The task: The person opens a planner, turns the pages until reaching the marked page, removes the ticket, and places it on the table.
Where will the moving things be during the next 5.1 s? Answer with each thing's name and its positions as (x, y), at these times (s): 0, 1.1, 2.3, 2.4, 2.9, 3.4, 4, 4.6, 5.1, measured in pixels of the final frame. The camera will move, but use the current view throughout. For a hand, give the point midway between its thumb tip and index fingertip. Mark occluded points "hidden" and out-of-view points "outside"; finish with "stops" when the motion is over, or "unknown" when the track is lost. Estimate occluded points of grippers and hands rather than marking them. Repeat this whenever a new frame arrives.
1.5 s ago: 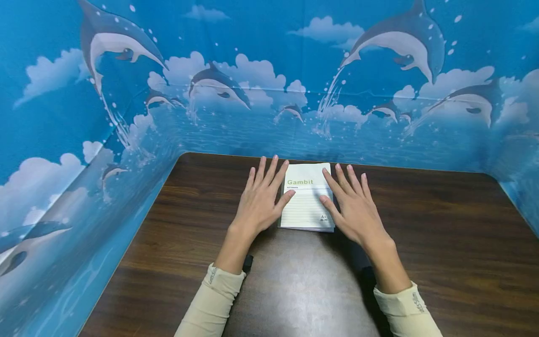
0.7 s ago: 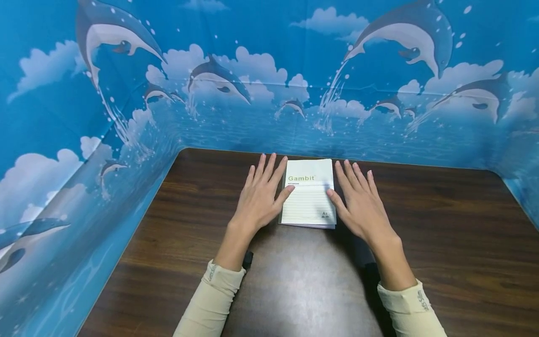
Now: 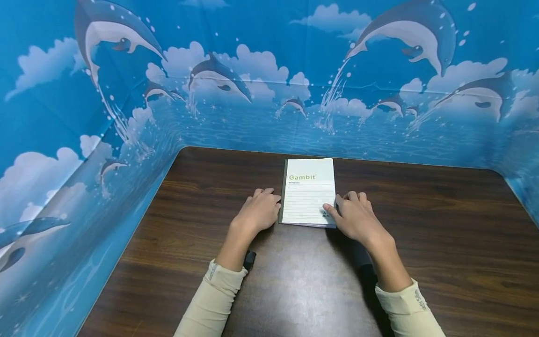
white Gambit lined notebook: (308, 192) (299, 191) (282, 188) (282, 189) (284, 190) stops
left hand: (275, 201) (268, 201) (223, 193) (222, 191) (227, 200) stops
right hand: (325, 200) (313, 181) (265, 200) (265, 203) (271, 208) (295, 197) (321, 178) (318, 180) (328, 182)

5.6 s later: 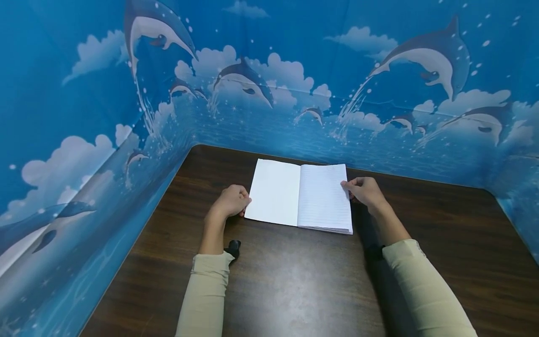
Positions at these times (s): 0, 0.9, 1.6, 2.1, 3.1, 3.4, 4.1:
right hand: (339, 185) (320, 161) (281, 156) (257, 166) (254, 182) (278, 178) (327, 179)

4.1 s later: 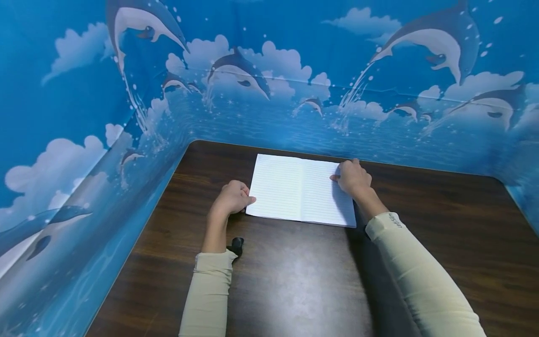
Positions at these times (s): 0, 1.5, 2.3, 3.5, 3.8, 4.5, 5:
right hand: (328, 172) (340, 166) (313, 145) (252, 159) (251, 168) (248, 174) (281, 172)

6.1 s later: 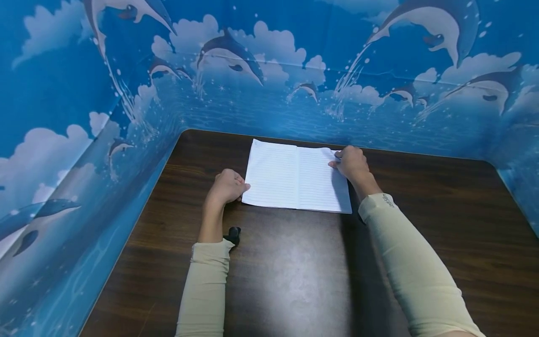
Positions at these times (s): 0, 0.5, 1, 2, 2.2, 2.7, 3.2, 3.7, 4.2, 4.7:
right hand: (328, 157) (333, 158) (336, 160) (334, 140) (328, 134) (293, 124) (257, 139) (251, 156) (250, 161) (295, 157)

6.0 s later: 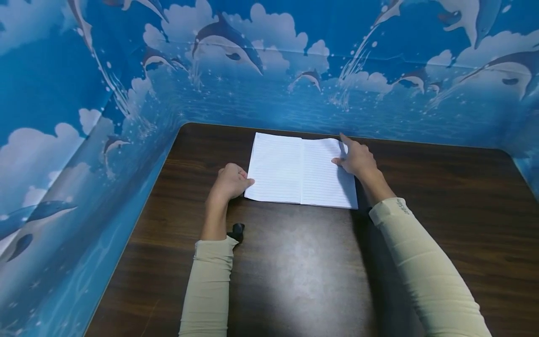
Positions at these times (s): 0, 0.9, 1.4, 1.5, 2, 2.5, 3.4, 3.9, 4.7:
right hand: (331, 146) (342, 155) (345, 152) (345, 150) (343, 141) (331, 125) (266, 124) (249, 143) (249, 158)

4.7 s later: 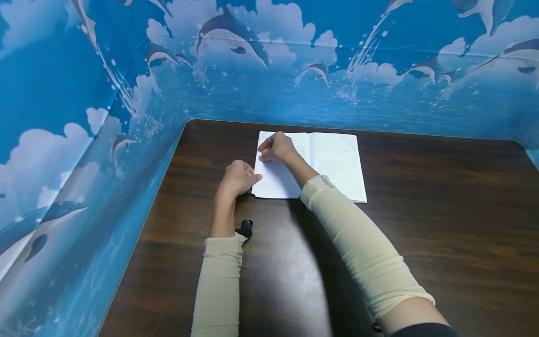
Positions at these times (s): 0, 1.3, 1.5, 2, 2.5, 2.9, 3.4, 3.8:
right hand: (255, 154) (344, 143) (343, 144) (344, 144) (350, 146) (352, 146) (352, 141) (351, 131)

